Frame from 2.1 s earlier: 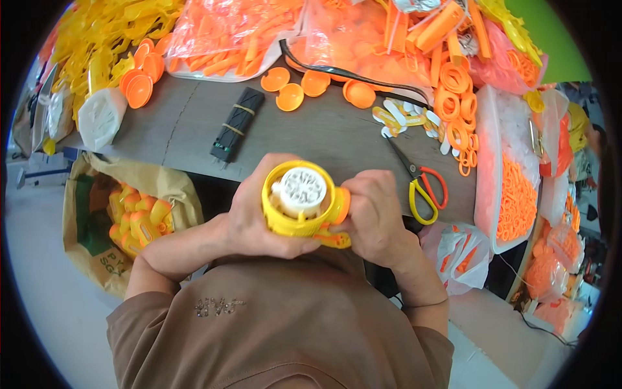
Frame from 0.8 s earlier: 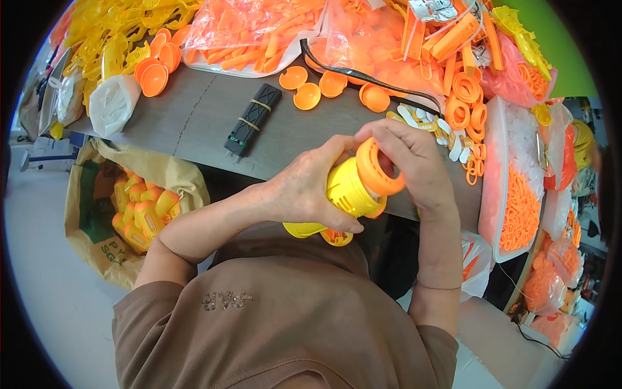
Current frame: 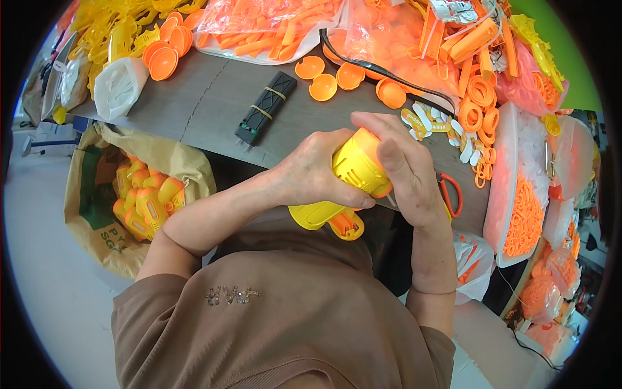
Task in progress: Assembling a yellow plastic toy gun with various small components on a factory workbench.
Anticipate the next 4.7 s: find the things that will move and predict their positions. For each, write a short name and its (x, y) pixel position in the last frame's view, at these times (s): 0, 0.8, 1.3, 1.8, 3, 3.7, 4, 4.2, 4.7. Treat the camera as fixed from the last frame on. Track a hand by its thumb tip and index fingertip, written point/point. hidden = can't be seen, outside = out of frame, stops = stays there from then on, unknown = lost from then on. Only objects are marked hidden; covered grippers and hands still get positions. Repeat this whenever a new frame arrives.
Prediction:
yellow toy bubble gun: (348, 180) (335, 210) (333, 223) (327, 222) (327, 171) (321, 167) (320, 161) (324, 160) (325, 162)
orange nozzle ring: (377, 144) (358, 175) (349, 198) (343, 199) (400, 168) (380, 158) (379, 153) stops
orange top rail piece: hidden hidden hidden hidden hidden hidden (315, 94) (330, 129) (327, 134)
left hand: (364, 204)/(362, 158) (355, 222)/(356, 169) (345, 249)/(354, 184) (343, 246)/(351, 180) (312, 182)/(312, 138) (256, 50)/(249, 43) (299, 103)/(305, 91) (319, 133)/(330, 119) (329, 176)/(331, 124)
right hand: (393, 144)/(358, 118) (377, 187)/(346, 159) (346, 235)/(364, 198) (343, 237)/(358, 202) (404, 178)/(384, 140) (381, 154)/(367, 135) (378, 147)/(366, 130) stops

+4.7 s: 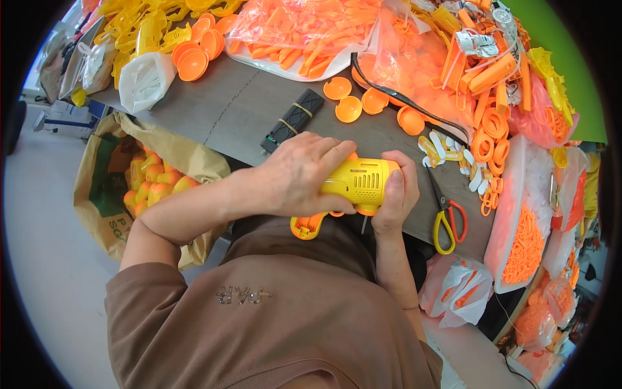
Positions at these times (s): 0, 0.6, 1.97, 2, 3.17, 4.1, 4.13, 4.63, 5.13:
yellow toy bubble gun: (345, 182) (356, 177) (376, 172) (377, 173) (334, 277) (370, 169) (371, 169) (376, 162) (377, 159)
orange nozzle ring: (394, 178) (413, 177) (437, 193) (437, 195) (397, 293) (416, 181) (416, 182) (417, 177) (419, 172)
orange top rail piece: (350, 156) (355, 151) (387, 145) (387, 146) (344, 266) (374, 143) (374, 143) (376, 137) (376, 133)
orange dome end cap: hidden hidden (325, 143) (325, 148) (287, 264) (329, 158) (328, 157) (333, 149) (333, 145)
left hand: (347, 196)/(354, 147) (279, 90)/(269, 68) (331, 155)/(333, 125) (337, 167)/(337, 133) (347, 211)/(368, 228) (353, 179)/(358, 135) (354, 180)/(357, 136) (360, 176)/(353, 127) (359, 171)/(351, 121)
right hand: (399, 173)/(384, 156) (418, 172)/(400, 156) (445, 199)/(433, 166) (444, 202)/(432, 168) (378, 308)/(384, 282) (445, 176)/(444, 171) (448, 177)/(448, 173) (472, 135)/(473, 133) (451, 97)/(459, 105)

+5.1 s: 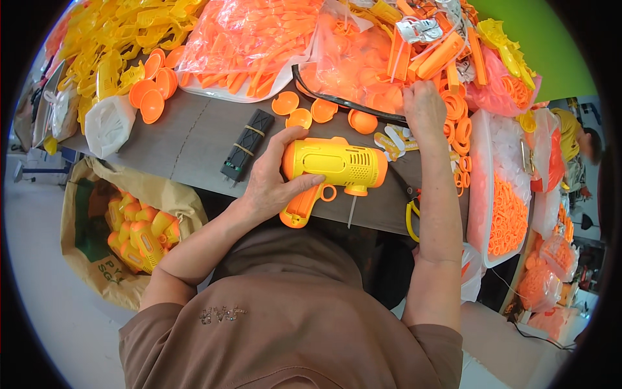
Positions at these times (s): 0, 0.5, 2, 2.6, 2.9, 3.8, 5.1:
yellow toy bubble gun: (332, 164) (331, 166) (333, 171) (332, 172) (332, 174) stops
orange nozzle ring: (381, 168) (385, 169) (380, 178) (381, 178) (380, 177) (380, 177) (378, 182)
orange dome end cap: (289, 159) (289, 163) (287, 164) (287, 164) (287, 166) hidden (286, 172)
oval Bubble label plate: hidden hidden hidden hidden (395, 141) (384, 142) (368, 164)
left hand: (318, 180)/(302, 133) (317, 182)/(309, 140) (305, 167)/(306, 140) (309, 171)/(304, 136) (311, 177)/(306, 136) (336, 147)/(341, 118) (308, 171)/(309, 147)
right hand: (402, 88)/(412, 94) (431, 113)/(439, 112) (400, 144)/(404, 137) (395, 142)/(403, 141) (395, 143)/(402, 139) (392, 137)/(383, 130) (381, 176)/(386, 160)

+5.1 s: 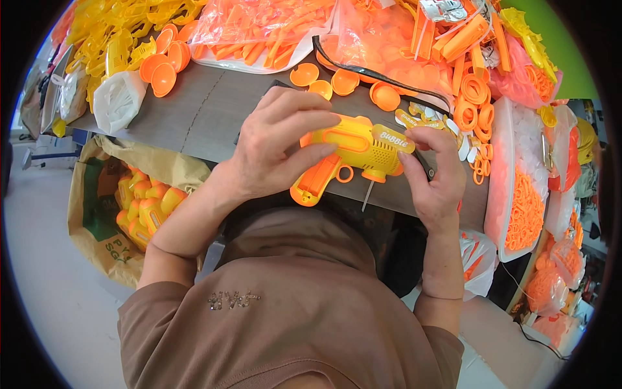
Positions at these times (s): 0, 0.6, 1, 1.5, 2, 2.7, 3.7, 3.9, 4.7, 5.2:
yellow toy bubble gun: (350, 148) (341, 143) (342, 144) (341, 145) (343, 142) (370, 148) (359, 141) (359, 139) (357, 147) (353, 143)
orange nozzle ring: (400, 161) hidden hidden hidden hidden (309, 147) hidden hidden hidden hidden
orange dome end cap: (305, 142) hidden hidden hidden hidden (407, 151) hidden hidden (394, 149) (390, 144)
oval Bubble label plate: (393, 139) (349, 141) (350, 145) (348, 144) (349, 141) hidden hidden hidden hidden hidden
left hand: (329, 142)/(332, 117) (315, 161)/(330, 140) (317, 161)/(331, 140) (308, 163)/(337, 142) (319, 160)/(334, 134) (298, 127)/(297, 95) (335, 157)/(357, 121) (336, 158)/(358, 122) (322, 160)/(352, 122) (325, 158)/(351, 115)
right hand: (405, 153)/(413, 135) (366, 153)/(369, 122) (368, 153)/(373, 121) (366, 162)/(370, 133) (363, 173)/(369, 139) (318, 150)/(317, 116) (389, 138)/(384, 144) (394, 136)/(395, 142) (423, 129)/(426, 125) (413, 127)/(420, 122)

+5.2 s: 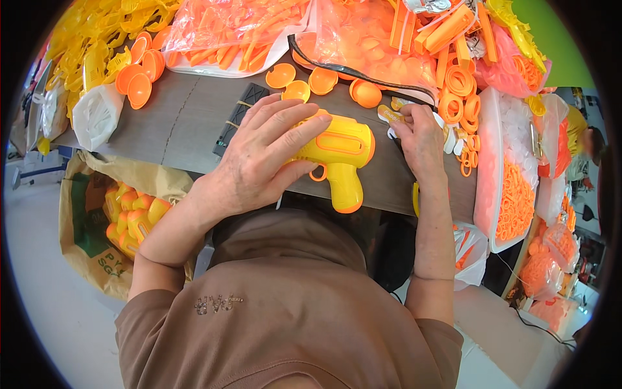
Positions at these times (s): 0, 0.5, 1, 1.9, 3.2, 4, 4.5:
oval Bubble label plate: hidden hidden hidden (400, 122) (388, 143) (364, 146) (348, 141)
left hand: (305, 162)/(328, 118) (308, 163)/(327, 128) (310, 160)/(325, 127) (308, 162)/(321, 132) (307, 165)/(325, 142) stops
right hand: (396, 122)/(404, 117) (403, 121)/(407, 121) (412, 119)/(414, 121) (407, 128)/(409, 120) (401, 143)/(400, 150) (375, 163)/(384, 137) (366, 152)/(374, 118)

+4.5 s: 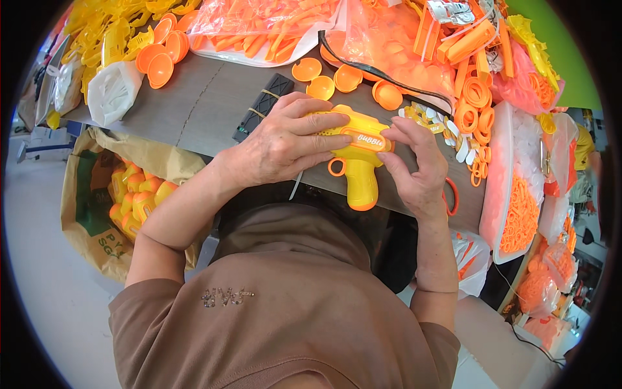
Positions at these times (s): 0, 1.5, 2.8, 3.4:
yellow toy bubble gun: (352, 141) (352, 142) (319, 223) (325, 191)
orange nozzle ring: hidden hidden (252, 244) (255, 220)
orange top rail piece: hidden hidden (310, 202) (319, 164)
orange dome end cap: hidden hidden (363, 218) (381, 179)
orange oval side trim: (363, 139) (359, 140) (322, 244) (333, 211)
oval Bubble label plate: (369, 140) (361, 141) (322, 245) (333, 211)
left hand: (328, 158)/(349, 139) (329, 159)/(357, 131) (309, 259)/(315, 197) (316, 236)/(319, 176)
right hand: (385, 153)/(397, 120) (378, 142)/(378, 125) (331, 249)/(346, 191) (343, 218)/(359, 143)

